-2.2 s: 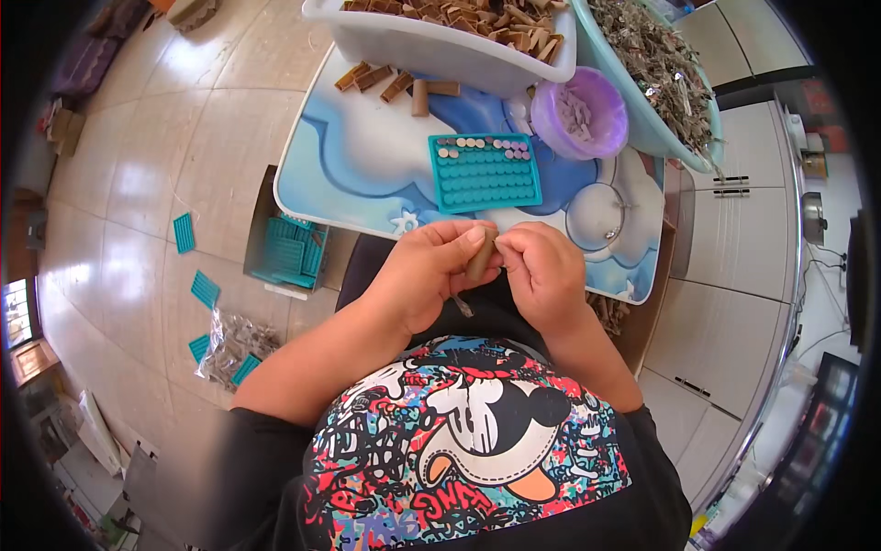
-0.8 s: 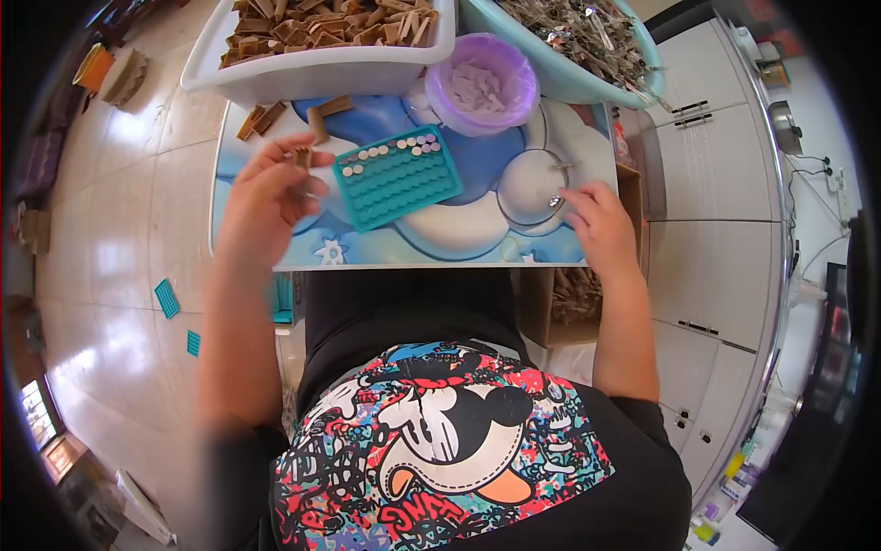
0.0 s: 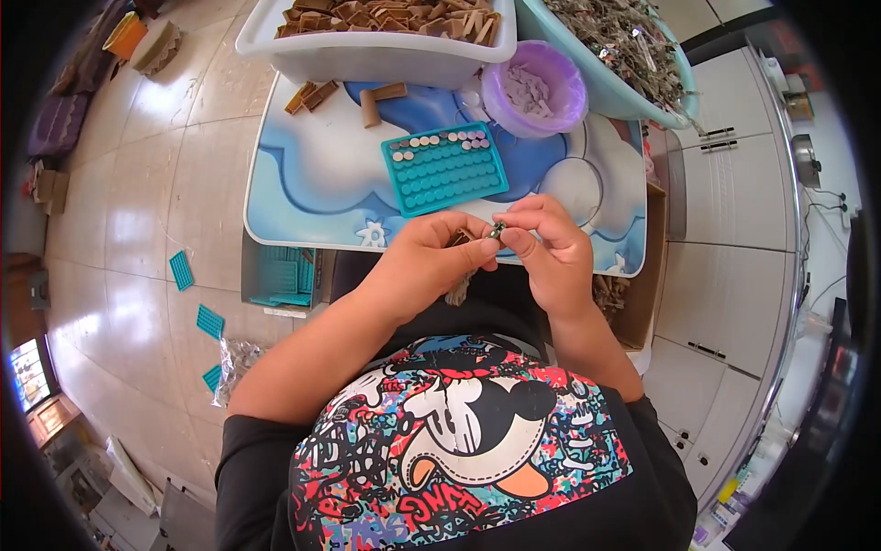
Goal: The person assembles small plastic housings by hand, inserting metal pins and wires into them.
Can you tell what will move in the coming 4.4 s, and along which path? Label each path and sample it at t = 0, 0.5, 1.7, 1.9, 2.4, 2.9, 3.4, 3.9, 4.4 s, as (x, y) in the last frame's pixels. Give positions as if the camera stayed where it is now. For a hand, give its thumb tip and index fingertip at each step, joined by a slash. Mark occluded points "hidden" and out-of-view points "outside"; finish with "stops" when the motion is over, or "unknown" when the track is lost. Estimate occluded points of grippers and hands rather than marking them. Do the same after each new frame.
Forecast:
brown plastic housing base: (461, 240) (453, 234) (457, 245) (457, 246) (439, 220) (437, 218) (421, 220) (389, 217) (386, 207)
LED wire bundle with small circuit board: (465, 280) (462, 295) (451, 290) (461, 291) (445, 254) (439, 258) (430, 285) (380, 262) (381, 252)
silver button battery: (407, 156) (407, 156) (407, 156) (407, 156) (407, 156) (407, 156) (407, 156) (408, 154) (375, 187)
left hand: (495, 243)/(497, 242) (475, 232)/(483, 233) (450, 213)/(476, 201) (454, 219)/(471, 205) (428, 199)/(441, 186) (425, 199)/(438, 183) (412, 207)/(425, 194) (375, 198)/(389, 189) (371, 189)/(383, 181)
right hand: (505, 235)/(505, 214) (500, 232)/(509, 225) (476, 222)/(482, 218) (470, 227)/(479, 220) (446, 262)/(469, 228) (455, 257)/(459, 241) (433, 269)/(432, 249) (427, 157)/(425, 145) (395, 194)/(400, 185)

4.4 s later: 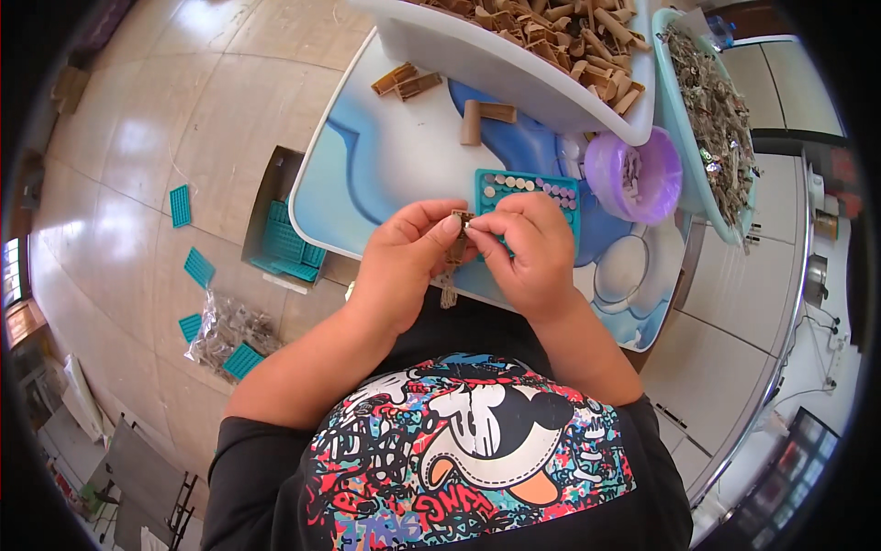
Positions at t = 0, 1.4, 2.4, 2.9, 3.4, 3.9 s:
brown plastic housing base: (458, 238) (457, 234) (449, 237) (437, 240) (441, 256) (487, 282)
rounded brown plastic housing cover: (471, 123) (471, 123) (471, 123) (480, 118) (583, 222) (594, 262)
LED wire bundle with small circuit board: (449, 292) (448, 286) (436, 286) (432, 292) (432, 308) (476, 334)
silver button battery: (489, 191) hidden (458, 220) hidden hidden hidden
silver button battery: (465, 223) (461, 220) hidden hidden hidden (495, 269)
left hand: (452, 217)/(461, 207) (451, 212)/(462, 205) (449, 214)/(463, 206) (438, 215)/(456, 210) (444, 215)/(458, 214) (486, 244)/(506, 242)
right hand: (477, 231)/(489, 227) (504, 181)/(511, 174) (479, 220)/(482, 210) (504, 124)/(490, 96) (597, 219)/(599, 206) (580, 274)/(605, 269)

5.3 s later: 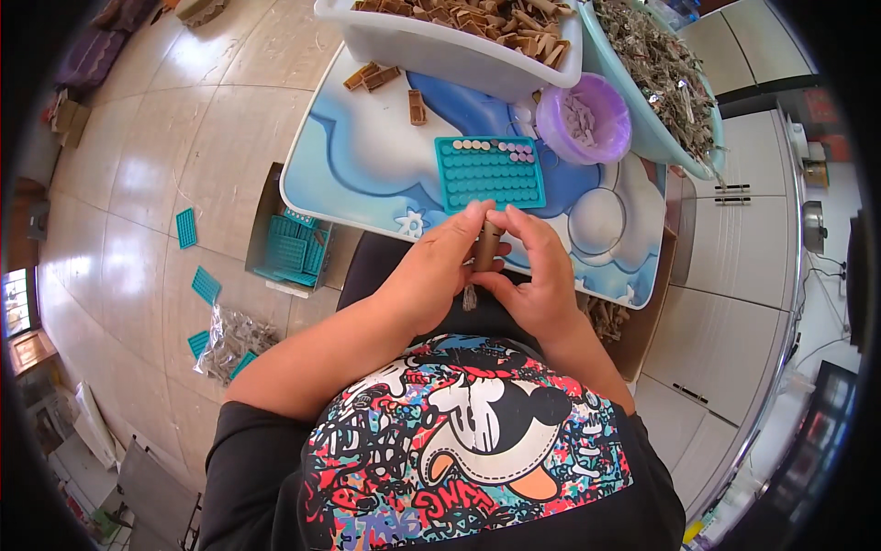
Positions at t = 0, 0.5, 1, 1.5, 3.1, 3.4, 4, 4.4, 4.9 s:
brown plastic housing base: (483, 247) (497, 252) (505, 243) (493, 238) (495, 246) stops
rounded brown plastic housing cover: (489, 244) (501, 249) (509, 240) (495, 235) (497, 244) stops
LED wire bundle with small circuit board: (469, 296) (471, 296) (472, 296) (473, 296) (487, 300) stops
left hand: (470, 205)/(498, 210) (497, 262)/(498, 210) (493, 255)/(498, 234) (492, 223)/(506, 211) (490, 213)/(515, 222) (490, 215)/(515, 223) (503, 220)/(527, 224) (502, 220)/(523, 227) (499, 224)/(512, 229)
right hand: (477, 278)/(507, 212) (506, 259)/(512, 223) (523, 243)/(518, 225) (578, 112)/(576, 105) (518, 237)/(525, 229) (517, 237)/(524, 232) (523, 235)/(530, 231) (523, 231)/(529, 230) (521, 230)/(527, 225)

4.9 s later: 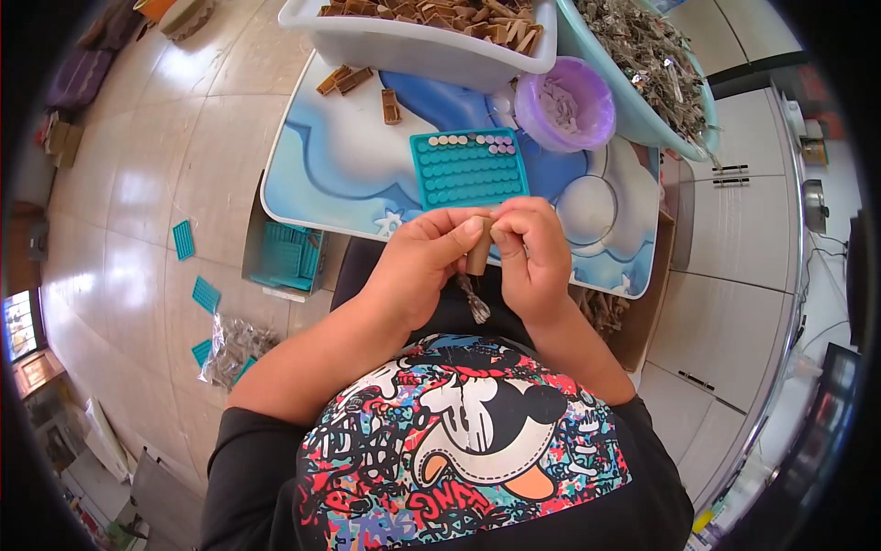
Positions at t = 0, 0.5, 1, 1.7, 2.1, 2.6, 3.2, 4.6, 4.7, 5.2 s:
brown plastic housing base: (478, 247) (499, 232) (622, 267) hidden hidden hidden hidden hidden hidden hidden
rounded brown plastic housing cover: (479, 245) (500, 230) (622, 266) hidden hidden hidden hidden hidden hidden hidden
open brown plastic housing half: (390, 106) (390, 106) (390, 106) (382, 92) (386, 88) (379, 95) stops
tangled bunch of silver LED wires: hidden hidden hidden hidden hidden (669, 28) (734, 27) (705, 28) (711, 25) (723, 18)
left hand: (477, 221)/(493, 224) (475, 233)/(485, 206) (417, 159)/(420, 148) (370, 111)/(372, 90) (375, 106)/(376, 91) (374, 112)/(373, 96) (444, 33)/outside (436, 21)/(422, 3) (435, 22)/(421, 2) outside
right hand: (501, 225)/(507, 220) (510, 242)/(516, 216) (629, 279)/(631, 264) (698, 268)/(699, 266) (691, 59)/(704, 40) (670, 26)/(674, 18) unknown

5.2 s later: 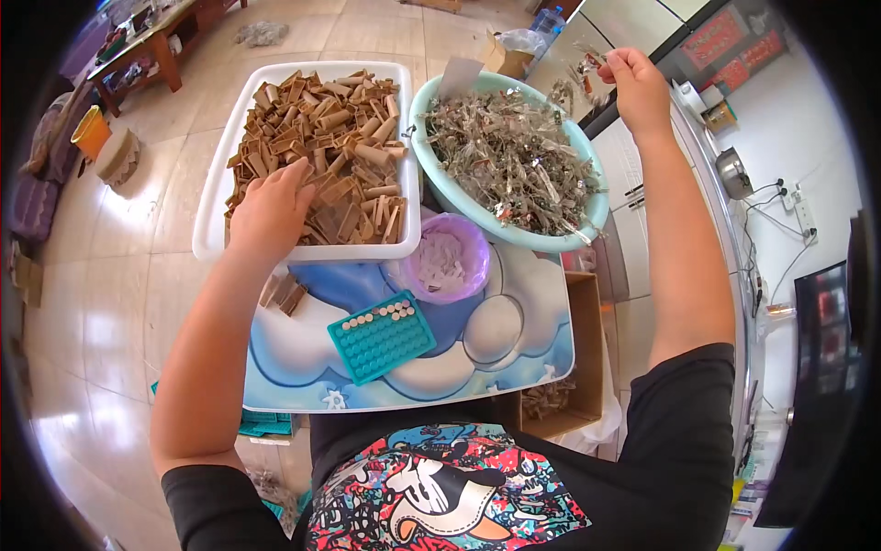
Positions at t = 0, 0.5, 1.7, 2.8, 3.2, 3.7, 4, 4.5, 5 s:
tangled bunch of silver LED wires: (581, 76) (570, 78) (562, 95) (540, 91) (527, 79) (536, 85) (530, 82) (551, 79) (689, 110)
left hand: (311, 193)/(298, 166) (544, 100)/(526, 62) (563, 71)/(560, 72) (498, 54)/(494, 52) (502, 42)/(509, 37) (533, 40)/(502, 39) (527, 81)/(496, 58) (531, 73)/(528, 48) (504, 162)/(483, 110)
right hand: (610, 54)/(603, 58) (616, 51)/(600, 57) (560, 100)/(548, 93) (630, 62)/(622, 59) (610, 91)/(607, 81) (547, 99)/(541, 85) (567, 88)/(554, 76) (542, 76)/(537, 56) (728, 97)/(729, 65)

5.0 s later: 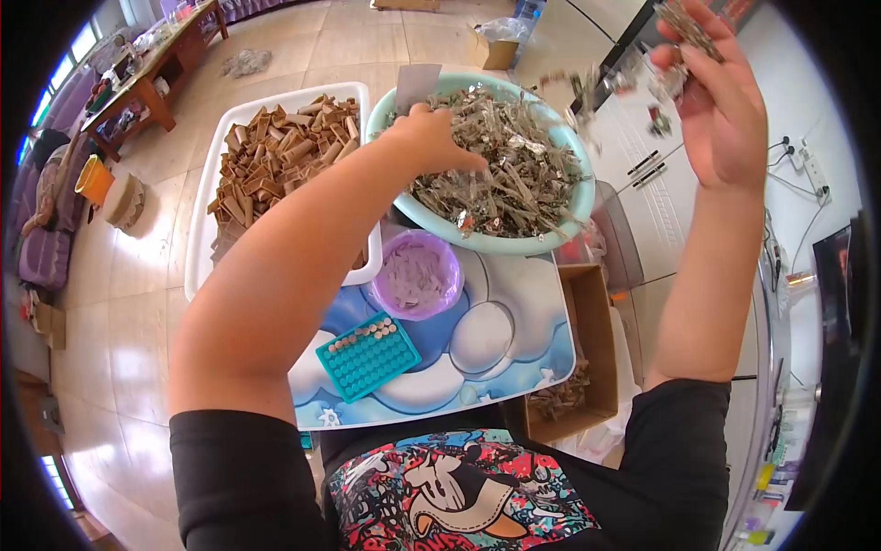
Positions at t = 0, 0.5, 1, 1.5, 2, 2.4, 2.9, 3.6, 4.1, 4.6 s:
tangled bunch of silver LED wires: (641, 72) (571, 272) (543, 295) (515, 308) (515, 308) (515, 308) (515, 308) (515, 308) (515, 308) hidden
tangled bunch of silver LED wires: hidden (468, 117) (461, 130) (451, 118) (462, 94) (514, 94) (539, 158) (568, 256) (537, 291) (512, 301)
left hand: (474, 165)/(449, 112) (451, 136)/(462, 130) (452, 151)/(448, 123) (437, 78)/(432, 68) (478, 20)/(476, 8) (551, 13)/(550, 5) outside (537, 211)/(535, 193) (489, 338)/(496, 315) (513, 318)/(499, 309)
right hand: (699, 47)/(696, 9) (602, 256)/(589, 229) (562, 285)/(561, 260) (532, 292)/(536, 264) (510, 313)/(516, 288) (501, 114)/(525, 96) (547, 3)/outside (580, 260)/(579, 236) (563, 303)/(566, 289) (540, 307)/(541, 300)

